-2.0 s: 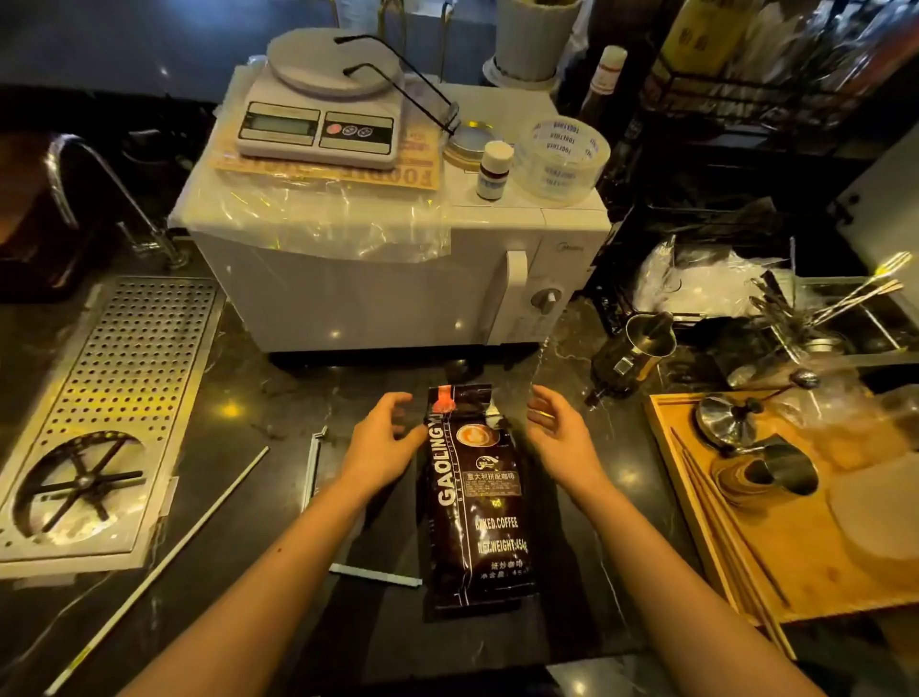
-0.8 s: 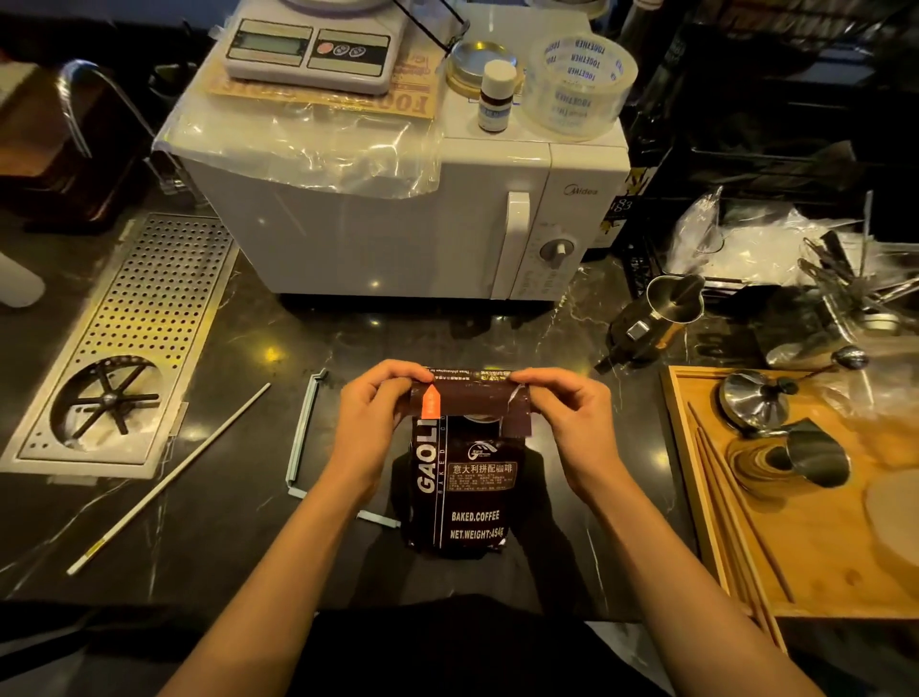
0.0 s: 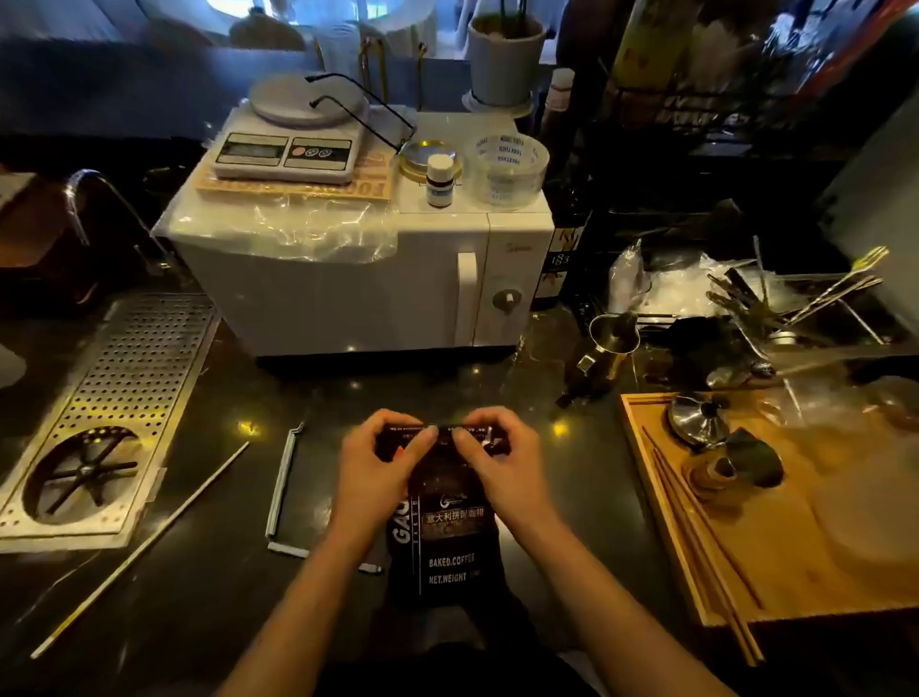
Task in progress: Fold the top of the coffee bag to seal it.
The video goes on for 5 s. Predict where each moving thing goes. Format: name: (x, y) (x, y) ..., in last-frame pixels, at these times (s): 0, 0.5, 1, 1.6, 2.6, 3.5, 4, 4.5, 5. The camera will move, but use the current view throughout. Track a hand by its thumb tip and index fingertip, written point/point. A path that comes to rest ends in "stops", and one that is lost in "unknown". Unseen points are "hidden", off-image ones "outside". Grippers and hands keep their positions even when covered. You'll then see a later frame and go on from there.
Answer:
brown coffee bag: (445, 510) (441, 517) stops
left hand: (432, 431)/(424, 430) (431, 436)/(427, 433) (424, 439)/(427, 441) (413, 435)/(428, 440) (405, 430)/(425, 437) (388, 436)/(419, 456) (420, 464)/(420, 449) (418, 463)/(416, 451) (429, 453)/(426, 447)
right hand: (457, 432)/(460, 425) (441, 429)/(440, 429) (441, 436)/(441, 443) (452, 433)/(449, 441) (479, 423)/(451, 440) (482, 433)/(466, 445) (454, 454)/(463, 449) (458, 463)/(457, 447) (455, 464)/(459, 438)

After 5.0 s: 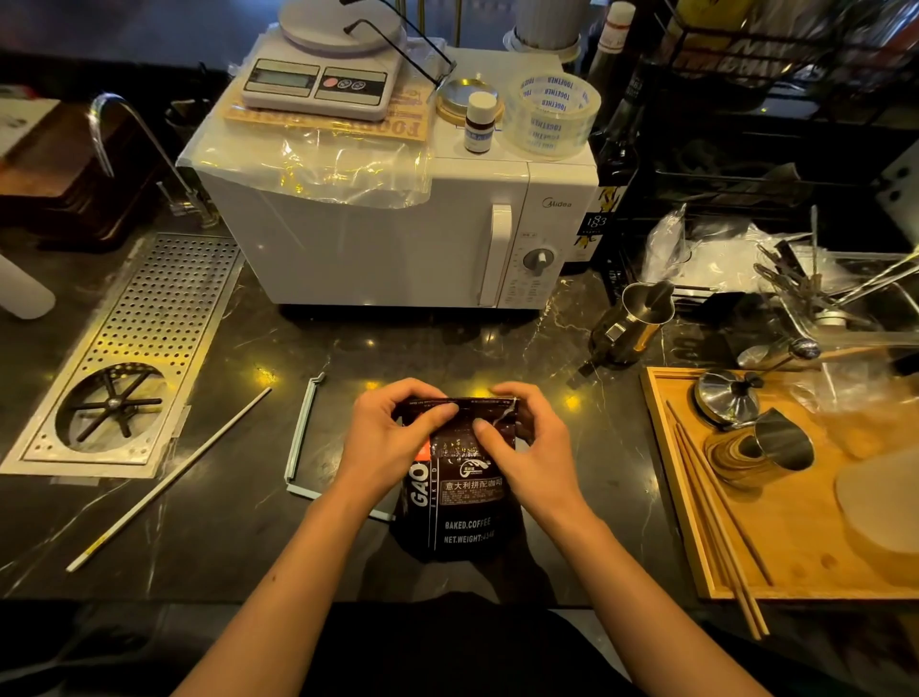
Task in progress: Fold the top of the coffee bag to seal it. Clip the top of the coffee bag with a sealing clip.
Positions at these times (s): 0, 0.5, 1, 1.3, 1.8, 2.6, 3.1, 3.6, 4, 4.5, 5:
brown coffee bag: (457, 476) (452, 478) (457, 474) (456, 469) (457, 467) (450, 487) (286, 477) (123, 520) (171, 500) (308, 431) (428, 436)
light blue sealing clip: (296, 446) (296, 446) (296, 446) (296, 446) (296, 446) (296, 446) (296, 446) (296, 446) (271, 430) (406, 371) (437, 386)
left hand: (451, 409)/(450, 403) (450, 412)/(450, 403) (448, 412)/(437, 407) (440, 403)/(426, 400) (420, 395)/(428, 386) (427, 451)/(429, 436) (223, 468)/(215, 453) (49, 513)/(34, 506) (112, 488)/(102, 481) (283, 404)/(280, 392) (401, 390)/(403, 380)
right hand: (478, 422)/(483, 396) (472, 403)/(469, 403) (480, 399)/(486, 401) (489, 391)/(500, 396) (491, 397)/(494, 390) (488, 377)/(473, 368) (344, 414)/(336, 395) (282, 505)/(270, 460) (309, 462)/(300, 463) (450, 359)/(437, 330) (487, 377)/(477, 351)

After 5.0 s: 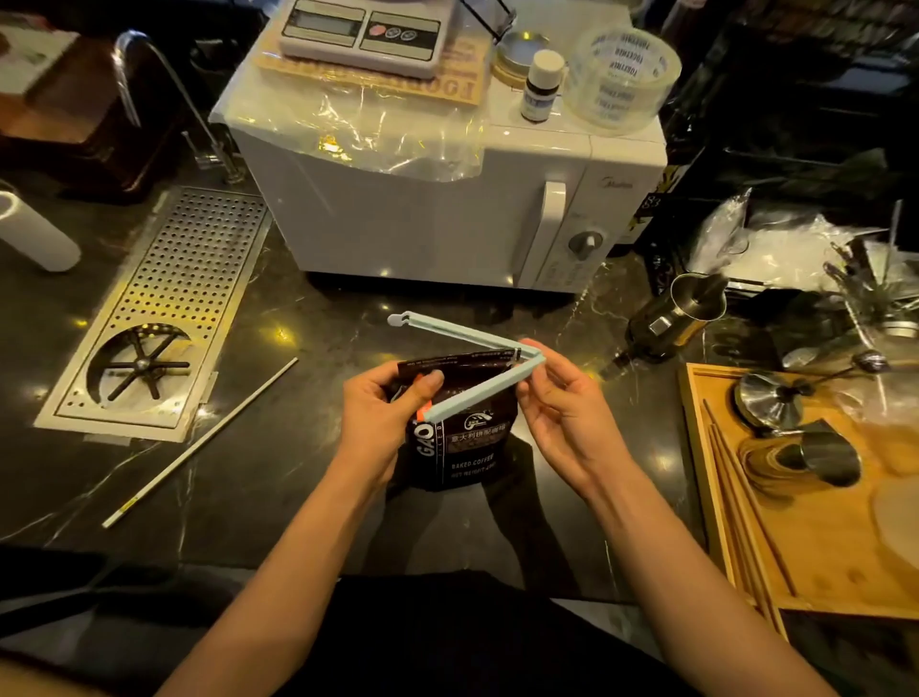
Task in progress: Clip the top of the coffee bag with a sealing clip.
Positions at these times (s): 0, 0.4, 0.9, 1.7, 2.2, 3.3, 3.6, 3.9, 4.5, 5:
light blue sealing clip: (485, 387) (472, 398) (453, 386) (440, 394) (433, 388) stops
left hand: (436, 377)/(440, 369) (435, 378)/(437, 361) (438, 375)/(441, 359) (439, 385)/(384, 365) (450, 396)/(400, 359) (408, 379)/(406, 373) (424, 390)/(417, 362) (420, 382)/(416, 367) (432, 382)/(432, 361) (428, 384)/(425, 365)
right hand: (528, 371)/(519, 343) (512, 374)/(505, 349) (495, 376)/(490, 356) (481, 380)/(484, 358) (479, 379)/(483, 366) (485, 378)/(492, 365) (484, 379)/(491, 371) (479, 386)/(479, 363) (441, 382)/(442, 361) (458, 385)/(460, 361)

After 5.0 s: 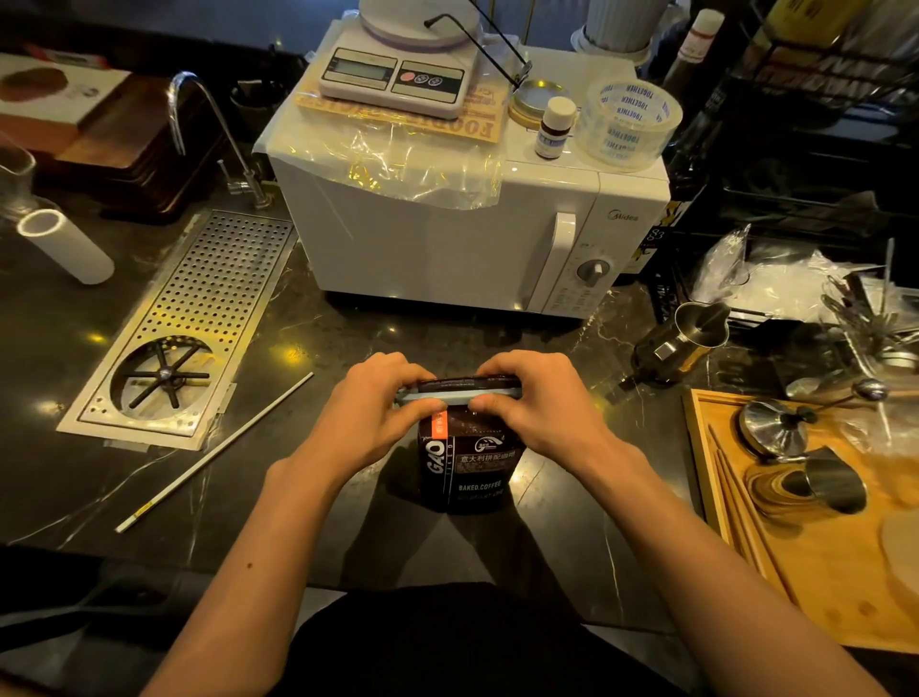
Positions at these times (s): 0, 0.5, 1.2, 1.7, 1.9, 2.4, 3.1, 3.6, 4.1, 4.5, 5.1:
light blue sealing clip: (458, 392) (461, 394) (463, 413) (475, 426) (474, 427) (469, 429) (469, 430) (466, 419) (464, 419) (462, 417) (461, 407)
left hand: (442, 398)/(439, 379) (433, 403)/(432, 382) (446, 416)/(446, 396) (466, 414)/(468, 404) (467, 415)/(469, 409) (465, 414)/(463, 412) (460, 416)/(453, 411) (448, 407)/(440, 405) (435, 402)/(433, 407) (427, 394)/(431, 408) (444, 440)/(425, 385)
right hand: (471, 399)/(473, 377) (499, 403)/(498, 377) (515, 415)/(511, 394) (491, 408)/(485, 406) (486, 410)/(481, 408) (485, 406)/(483, 410) (497, 407)/(497, 409) (500, 394)/(512, 397) (512, 396)/(512, 401) (515, 391)/(510, 402) (523, 403)/(509, 386)

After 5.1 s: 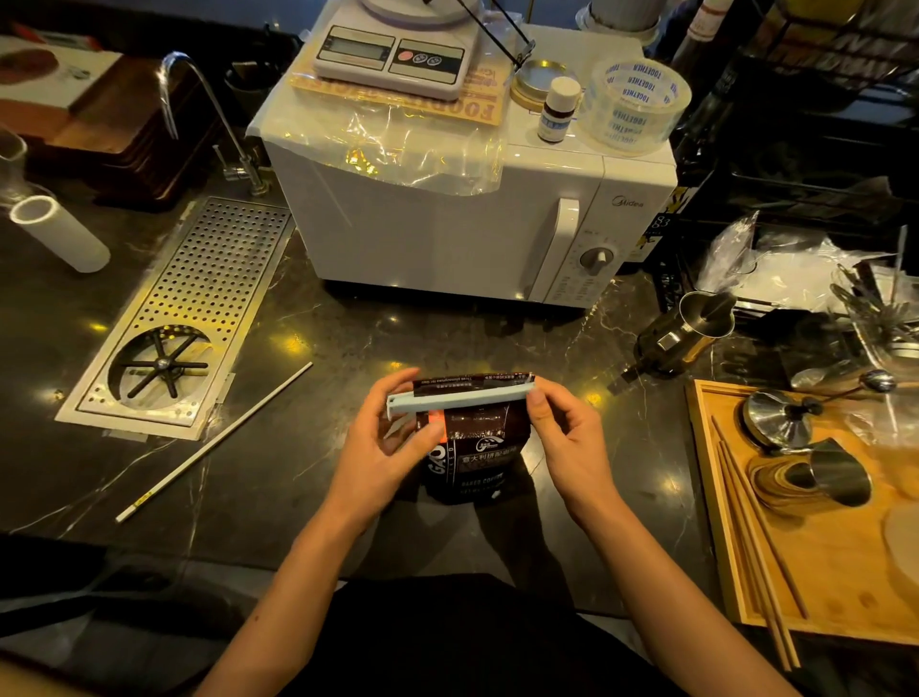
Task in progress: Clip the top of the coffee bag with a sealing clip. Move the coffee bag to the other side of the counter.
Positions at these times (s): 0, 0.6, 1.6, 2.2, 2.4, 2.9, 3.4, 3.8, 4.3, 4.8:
brown coffee bag: (472, 438) (471, 419) (468, 407) (475, 362) (488, 322) (608, 354) outside hidden hidden hidden
light blue sealing clip: (461, 398) (459, 370) (455, 352) (468, 294) (488, 254) (634, 260) outside hidden hidden hidden
left hand: (443, 431)/(424, 375) (459, 467)/(416, 391) (450, 455)/(414, 400) (451, 408)/(419, 338) (453, 377)/(425, 300) (545, 422)/(523, 315) outside unknown
right hand: (524, 394)/(510, 376) (481, 449)/(511, 387) (487, 447)/(512, 395) (494, 405)/(535, 348) (501, 381)/(556, 326) (600, 439)/(704, 389) outside unknown

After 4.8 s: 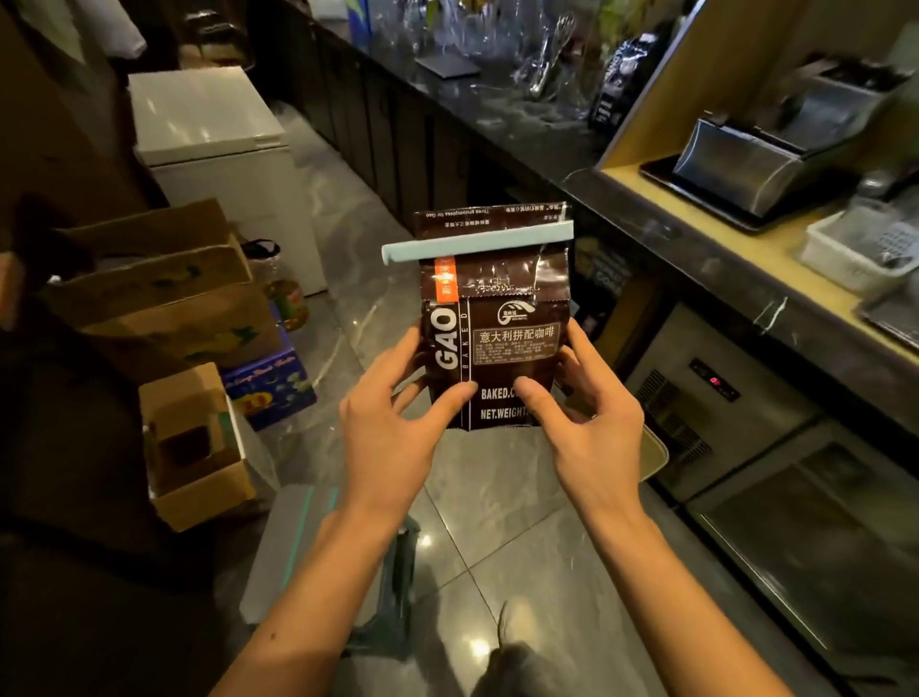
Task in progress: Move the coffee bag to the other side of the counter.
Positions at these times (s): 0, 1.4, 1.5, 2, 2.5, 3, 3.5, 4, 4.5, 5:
brown coffee bag: (494, 318) (501, 77) (508, 72) (554, 54) (574, 72) (589, 108) (592, 116) (598, 112) (597, 110) (593, 94)
light blue sealing clip: (478, 241) (499, 46) (507, 44) (559, 30) (584, 54) (599, 93) (601, 101) (606, 98) (607, 95) (603, 76)
left hand: (478, 381)/(430, 308) (488, 99)/(475, 74) (493, 95)/(481, 71) (536, 68)/(532, 50) (555, 84)/(562, 67) (571, 114)/(580, 99) (573, 125)/(582, 106) (580, 123)/(587, 105) (580, 122)/(587, 104) (576, 97)/(582, 88)
right hand: (525, 373)/(571, 305) (507, 100)/(527, 76) (510, 98)/(531, 75) (549, 80)/(572, 55) (565, 85)/(588, 78) (576, 121)/(603, 117) (576, 130)/(605, 128) (585, 124)/(611, 121) (587, 119)/(611, 115) (587, 100)/(610, 100)

